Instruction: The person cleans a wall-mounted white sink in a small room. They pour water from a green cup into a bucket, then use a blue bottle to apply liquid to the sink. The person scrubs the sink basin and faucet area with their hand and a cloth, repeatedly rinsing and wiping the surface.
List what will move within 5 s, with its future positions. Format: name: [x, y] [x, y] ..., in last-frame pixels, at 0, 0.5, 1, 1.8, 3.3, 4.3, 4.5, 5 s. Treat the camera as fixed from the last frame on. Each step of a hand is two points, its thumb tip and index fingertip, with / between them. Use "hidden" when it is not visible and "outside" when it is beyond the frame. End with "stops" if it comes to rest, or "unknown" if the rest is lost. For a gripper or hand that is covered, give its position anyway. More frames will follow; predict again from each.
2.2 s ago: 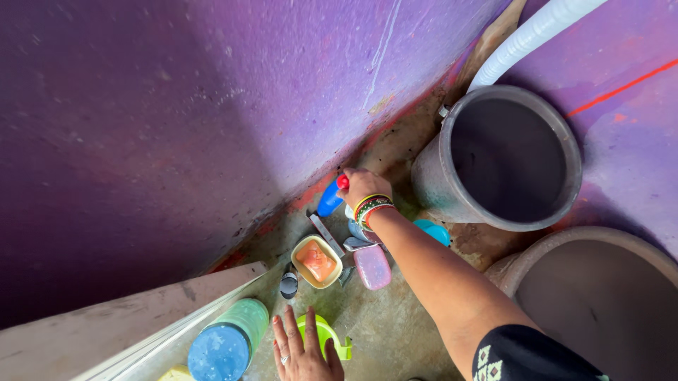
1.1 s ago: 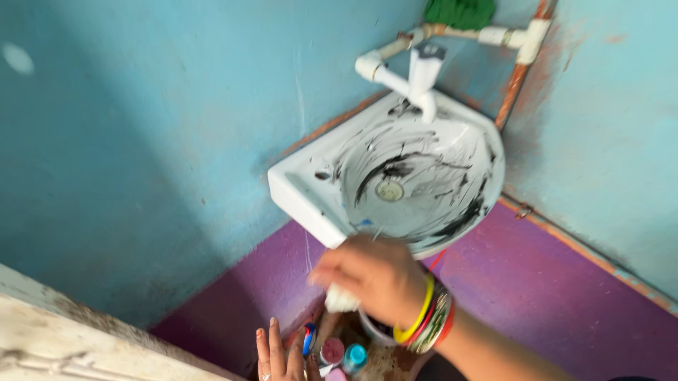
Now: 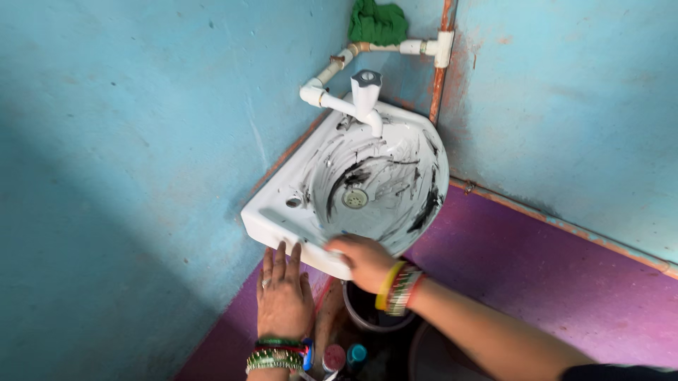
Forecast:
small white cleaning cloth: [335, 249] [398, 266] [363, 264] [330, 246] hidden [307, 204] [304, 187] [311, 175]
left hand: [302, 275]/[293, 245] [312, 245]/[291, 218] [294, 219]/[262, 210] [305, 230]/[278, 209] [302, 230]/[279, 209] [266, 226]/[266, 212] [275, 229]/[267, 215] [285, 232]/[268, 218]
right hand: [343, 257]/[326, 248] [413, 274]/[400, 272] [366, 270]/[361, 263] [345, 245]/[331, 243] [352, 258]/[339, 260] [331, 216]/[299, 206] [323, 206]/[299, 197] [328, 190]/[303, 181]

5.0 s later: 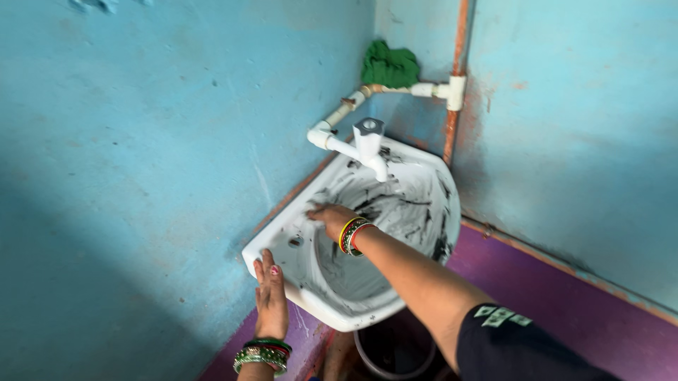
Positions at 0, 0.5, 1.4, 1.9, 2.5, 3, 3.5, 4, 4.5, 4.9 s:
small white cleaning cloth: [314, 208] [297, 226] [349, 291] [425, 247] [408, 261] [430, 225] [432, 220] [399, 261] [387, 276] [449, 216]
left hand: [276, 270]/[266, 252] [273, 273]/[262, 253] [301, 276]/[271, 251] [297, 274]/[268, 251] stops
right hand: [329, 224]/[305, 214] [313, 237]/[294, 232] [359, 292]/[347, 292] [450, 265]/[416, 250] [419, 272]/[400, 262] [444, 248]/[421, 225] [439, 235]/[427, 226] [409, 288]/[410, 284] [394, 303]/[396, 296] [448, 240]/[446, 243]

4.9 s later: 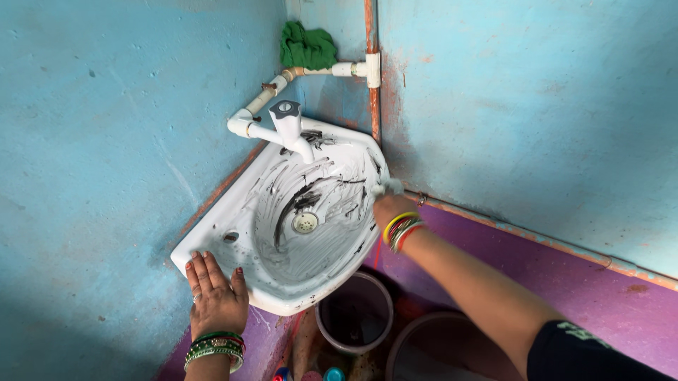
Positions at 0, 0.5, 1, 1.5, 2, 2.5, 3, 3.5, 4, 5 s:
small white cleaning cloth: [385, 189] [378, 206] [357, 239] [307, 281] [344, 252] [333, 257] [288, 287] [305, 275] [346, 234] hidden
left hand: [237, 270]/[203, 253] [242, 263]/[210, 250] [241, 263]/[212, 250] [243, 263]/[212, 247] [239, 262]/[210, 248] [240, 266]/[209, 251] [239, 264]/[210, 249] [237, 265]/[208, 253] [228, 271]/[204, 262] [233, 262]/[198, 269]
right hand: [386, 213]/[386, 216] [379, 238]/[378, 234] [363, 273]/[365, 273] [310, 321]/[310, 288] [340, 284]/[341, 281] [344, 272]/[334, 260] [292, 312]/[288, 289] [304, 297]/[302, 283] [357, 252]/[349, 247] [330, 266]/[317, 264]

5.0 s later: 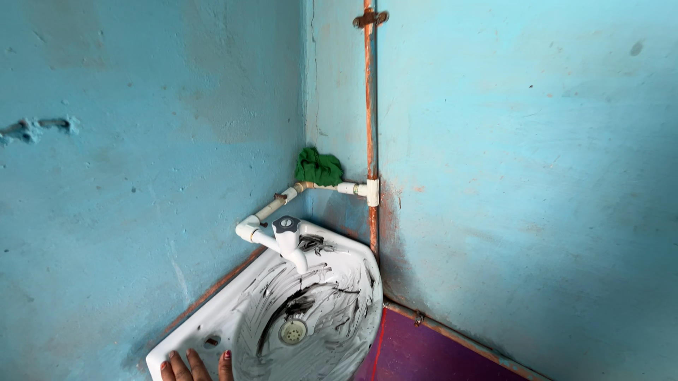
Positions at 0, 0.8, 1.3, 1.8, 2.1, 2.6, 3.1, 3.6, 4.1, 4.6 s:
small white cleaning cloth: hidden hidden [344, 341] [320, 380] [351, 341] [351, 342] outside [355, 330] outside [364, 314]
left hand: [223, 351]/[187, 352] [222, 353]/[188, 354] [223, 352]/[189, 353] [229, 351]/[192, 347] [227, 349]/[191, 347] [226, 352]/[192, 345] [224, 350]/[191, 343] [223, 352]/[189, 347] [226, 352]/[192, 345] [237, 348]/[201, 328]
right hand: [319, 372]/[306, 368] [314, 380]/[302, 376] [355, 353]/[346, 346] outside [351, 359]/[348, 352] [358, 351]/[347, 342] outside [349, 338]/[347, 331] outside [360, 341]/[361, 323]

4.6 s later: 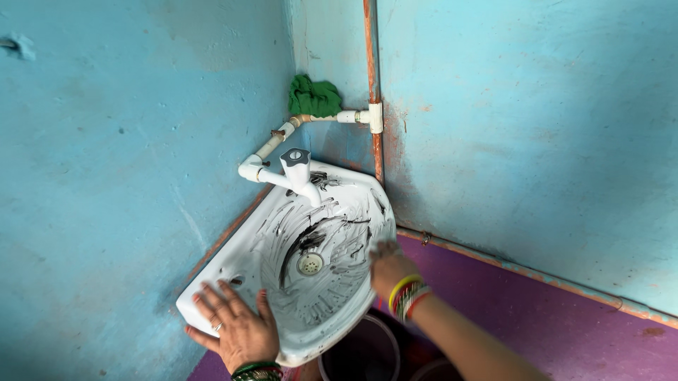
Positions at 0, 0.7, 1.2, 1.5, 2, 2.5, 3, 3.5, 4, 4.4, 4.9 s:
small white cleaning cloth: [377, 247] [384, 223] [359, 200] [322, 185] [318, 179] [319, 181] [319, 176] [320, 180] [322, 182] [315, 193] [305, 207]
left hand: [262, 295]/[221, 281] [286, 288]/[247, 278] [283, 294]/[246, 282] [279, 300]/[242, 289] [273, 304]/[238, 294] [274, 306]/[241, 296] [272, 307]/[241, 296] [276, 301]/[244, 292] [276, 302]/[247, 297] [279, 302]/[244, 289] [288, 283]/[249, 263]
right hand: [377, 271]/[375, 255] [385, 244]/[384, 229] [356, 213]/[357, 210] [326, 188]/[322, 195] [316, 205]/[312, 193] [314, 183]/[314, 181] [314, 187]/[313, 177] [322, 193]/[319, 183] [330, 195]/[319, 185] [305, 208]/[301, 202] [298, 224]/[297, 216]

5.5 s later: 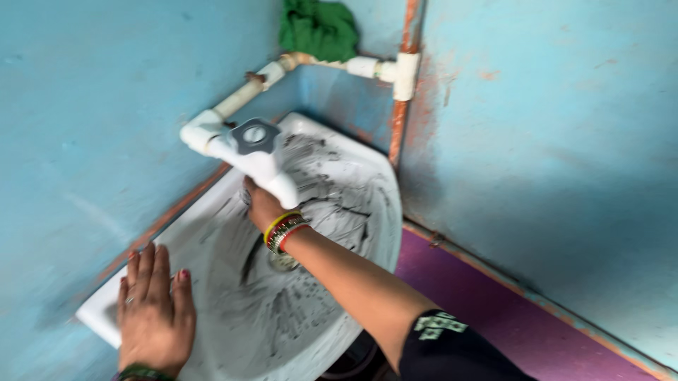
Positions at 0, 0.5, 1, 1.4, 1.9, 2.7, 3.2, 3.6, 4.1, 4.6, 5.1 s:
small white cleaning cloth: [247, 195] [175, 305] [161, 295] [181, 348] [210, 217] [175, 322] [201, 353] [162, 319] [159, 286] [156, 227] [201, 190]
left hand: [181, 277]/[158, 250] [150, 288]/[132, 258] [141, 289]/[126, 256] [90, 292]/[117, 254] [95, 281]/[123, 245] [91, 277]/[126, 242] [85, 281]/[120, 248] [105, 285]/[126, 255] [121, 290]/[134, 260] [137, 293]/[129, 262] [139, 292]/[127, 261]
right hand: [254, 206]/[249, 183] [185, 304]/[173, 288] [171, 303]/[157, 280] [214, 365]/[168, 348] [220, 240]/[206, 206] [198, 362]/[167, 337] [232, 380]/[186, 359] [176, 345]/[146, 327] [180, 304]/[141, 284] [180, 260]/[156, 234] [218, 224]/[188, 184]

